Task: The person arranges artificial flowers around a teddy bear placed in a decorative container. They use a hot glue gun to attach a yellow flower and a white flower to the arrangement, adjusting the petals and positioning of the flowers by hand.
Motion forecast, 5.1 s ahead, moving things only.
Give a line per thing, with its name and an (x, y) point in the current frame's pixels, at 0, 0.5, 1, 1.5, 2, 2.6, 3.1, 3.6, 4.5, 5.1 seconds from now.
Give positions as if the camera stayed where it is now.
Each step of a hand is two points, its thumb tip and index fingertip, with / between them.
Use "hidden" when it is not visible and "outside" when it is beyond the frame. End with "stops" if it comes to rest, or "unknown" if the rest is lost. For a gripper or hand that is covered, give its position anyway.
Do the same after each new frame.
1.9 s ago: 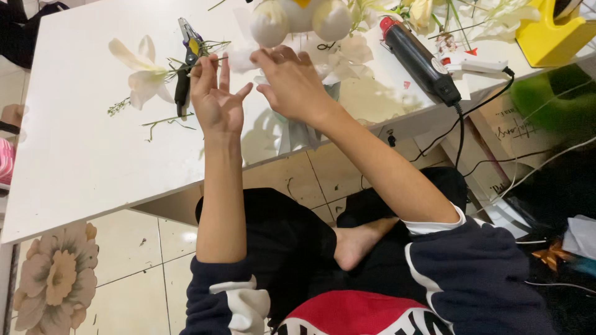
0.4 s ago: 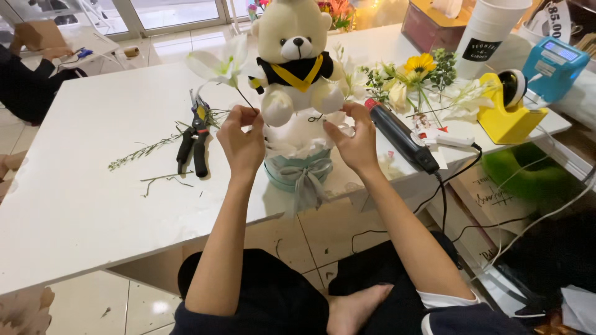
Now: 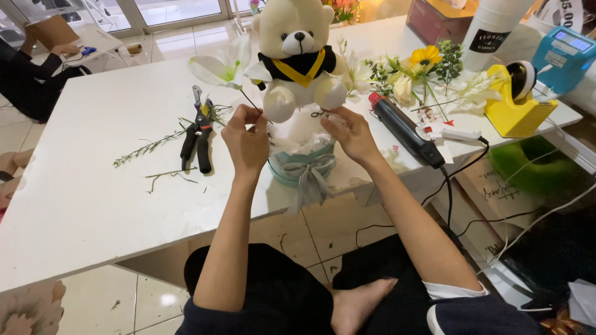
white artificial lily: (225, 69) (227, 71) (234, 73) (241, 96) (243, 94) (241, 97) (245, 100) (245, 100) (253, 96) (253, 96)
left hand: (263, 116)/(263, 116) (260, 119)/(263, 119) (268, 119)/(264, 116) (263, 123)/(261, 129) (267, 128)/(267, 127) (269, 124)/(266, 129) (272, 126)/(270, 130) (273, 123)/(270, 130) (308, 155)/(302, 148) (318, 147)/(315, 146)
right hand: (315, 116)/(319, 113) (321, 119)/(322, 113) (325, 119)/(323, 116) (332, 108)/(328, 111) (336, 109)/(332, 116) (334, 112)/(332, 115) (333, 113)/(332, 116) (330, 113)/(331, 120) (349, 153)/(341, 133) (327, 138)/(330, 134)

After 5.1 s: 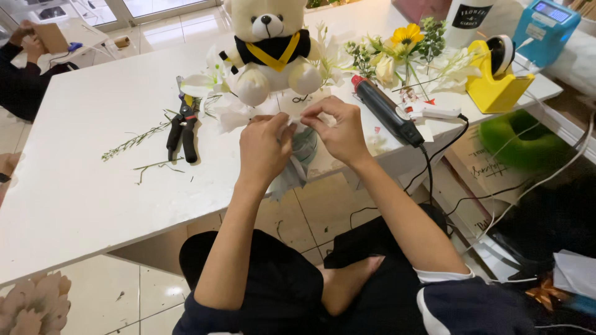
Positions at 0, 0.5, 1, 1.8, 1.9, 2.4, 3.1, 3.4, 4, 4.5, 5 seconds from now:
left hand: (293, 129)/(290, 128) (282, 114)/(287, 112) (298, 137)/(293, 115) (302, 132)/(302, 126) (301, 128)/(301, 126) (323, 138)/(310, 106) (310, 125)/(312, 111) (313, 119)/(306, 117) (269, 179)/(245, 165) (260, 183)/(249, 168) (254, 184)/(248, 177)
right hand: (299, 120)/(302, 115) (296, 125)/(292, 121) (324, 132)/(294, 101) (352, 102)/(352, 99) (328, 130)/(334, 102) (326, 117)/(327, 110) (341, 102)/(349, 96) (364, 93)/(366, 95) (316, 230)/(316, 230) (331, 279)/(330, 277) (321, 270)/(322, 259)

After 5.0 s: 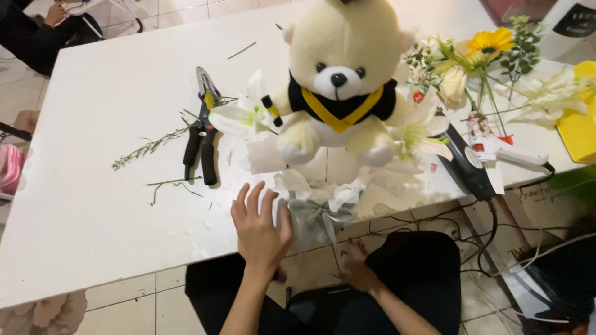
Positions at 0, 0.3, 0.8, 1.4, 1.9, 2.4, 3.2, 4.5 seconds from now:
left hand: (283, 203)/(277, 195) (311, 253)/(300, 226) (327, 285)/(314, 264) (269, 166)/(255, 140) (270, 164)/(260, 146) (269, 165)/(257, 147) (271, 161)/(261, 145) (276, 165)/(262, 149)
right hand: (337, 266)/(339, 255) (341, 308)/(338, 281) (285, 243)/(294, 230) (320, 240)/(323, 217) (355, 198)/(356, 191) (363, 192)/(362, 186) (309, 230)/(316, 233) (364, 188)/(369, 162)

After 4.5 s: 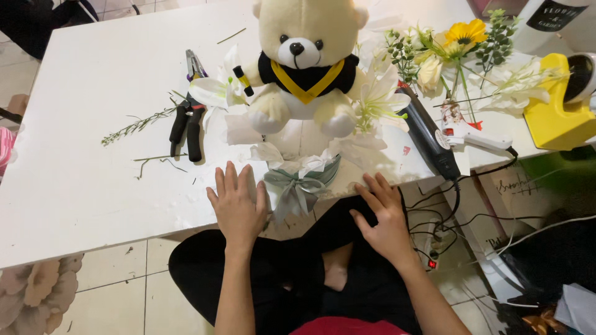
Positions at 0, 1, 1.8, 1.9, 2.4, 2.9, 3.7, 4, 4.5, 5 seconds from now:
yellow artificial daisy: (466, 33) (466, 36) (352, 261) (350, 278) hidden hidden (334, 268) (349, 263) (330, 262) (323, 263)
black heat gun with red nozzle: (426, 133) (426, 133) (426, 133) (426, 133) (426, 133) (426, 133) (426, 133) (426, 133) (426, 133) (410, 131)
left hand: (263, 184)/(249, 168) (260, 185)/(249, 169) (364, 289)/(343, 223) (356, 280)/(345, 247) (352, 311)/(351, 291) (333, 299)/(332, 294) (326, 262)/(330, 263) (325, 259)/(341, 250) (338, 268)/(332, 243) (331, 264)/(327, 242)
right hand: (350, 209)/(355, 184) (457, 67)/(465, 82) (373, 266)/(374, 263) (369, 268)/(373, 267) (336, 258)/(337, 253) (399, 172)/(400, 176) (357, 241)/(349, 215) (345, 258)/(341, 236) (417, 154)/(432, 132) (401, 150)/(425, 140)

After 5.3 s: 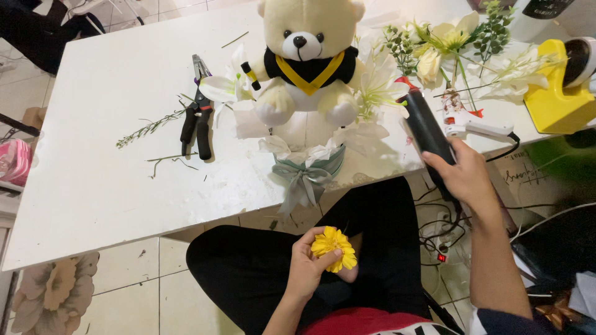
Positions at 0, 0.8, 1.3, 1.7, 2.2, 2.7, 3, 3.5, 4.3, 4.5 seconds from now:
yellow artificial daisy: (333, 249) (331, 220) (329, 219) (325, 218) (320, 215) (314, 214) (327, 218) (322, 226) stops
black heat gun with red nozzle: (428, 138) (439, 269) (430, 267) (427, 261) (426, 257) (429, 253) (425, 252) (432, 253) (441, 268) (449, 262)
left hand: (342, 252)/(332, 233) (324, 221)/(319, 207) (321, 218)/(320, 205) (316, 215)/(316, 202) (310, 214)/(310, 202) (306, 213)/(306, 200) (319, 216)/(318, 204) (319, 216)/(316, 208) (313, 213)/(313, 207) (310, 211)/(308, 207)
right hand: (427, 155)/(437, 144) (507, 334)/(463, 263) (489, 317)/(445, 277) (484, 307)/(442, 271) (483, 304)/(442, 266) (483, 303)/(445, 261) (479, 301)/(441, 260) (486, 305)/(448, 261) (508, 318)/(463, 272) (524, 314)/(477, 270)

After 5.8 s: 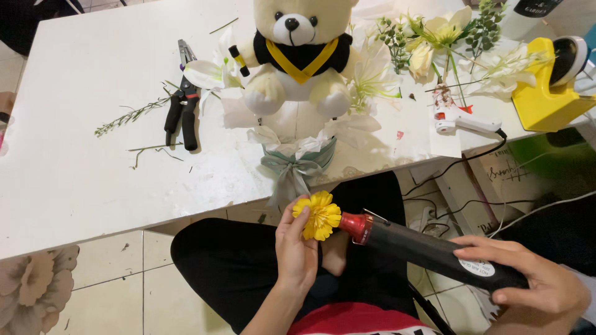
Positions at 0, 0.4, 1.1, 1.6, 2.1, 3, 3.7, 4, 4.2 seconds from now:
yellow artificial daisy: (318, 215) (318, 215) (319, 211) (315, 211) (315, 212) (322, 214) (326, 216) stops
black heat gun with red nozzle: (431, 253) (431, 253) (430, 255) (432, 249) (443, 246) (455, 244) (419, 158) (408, 142) (407, 138)
left hand: (306, 209)/(306, 196) (309, 211)/(305, 195) (300, 202)/(308, 193) (296, 206)/(301, 194) (296, 208)/(304, 193) (304, 208)/(309, 198) (333, 216)/(323, 199) stops
right hand: (491, 293)/(455, 254) (491, 295)/(457, 275) (487, 293)/(456, 273) (487, 282)/(457, 266) (500, 284)/(468, 266) (523, 286)/(485, 263) (427, 202)/(425, 172) (413, 170)/(415, 140) (412, 160)/(418, 131)

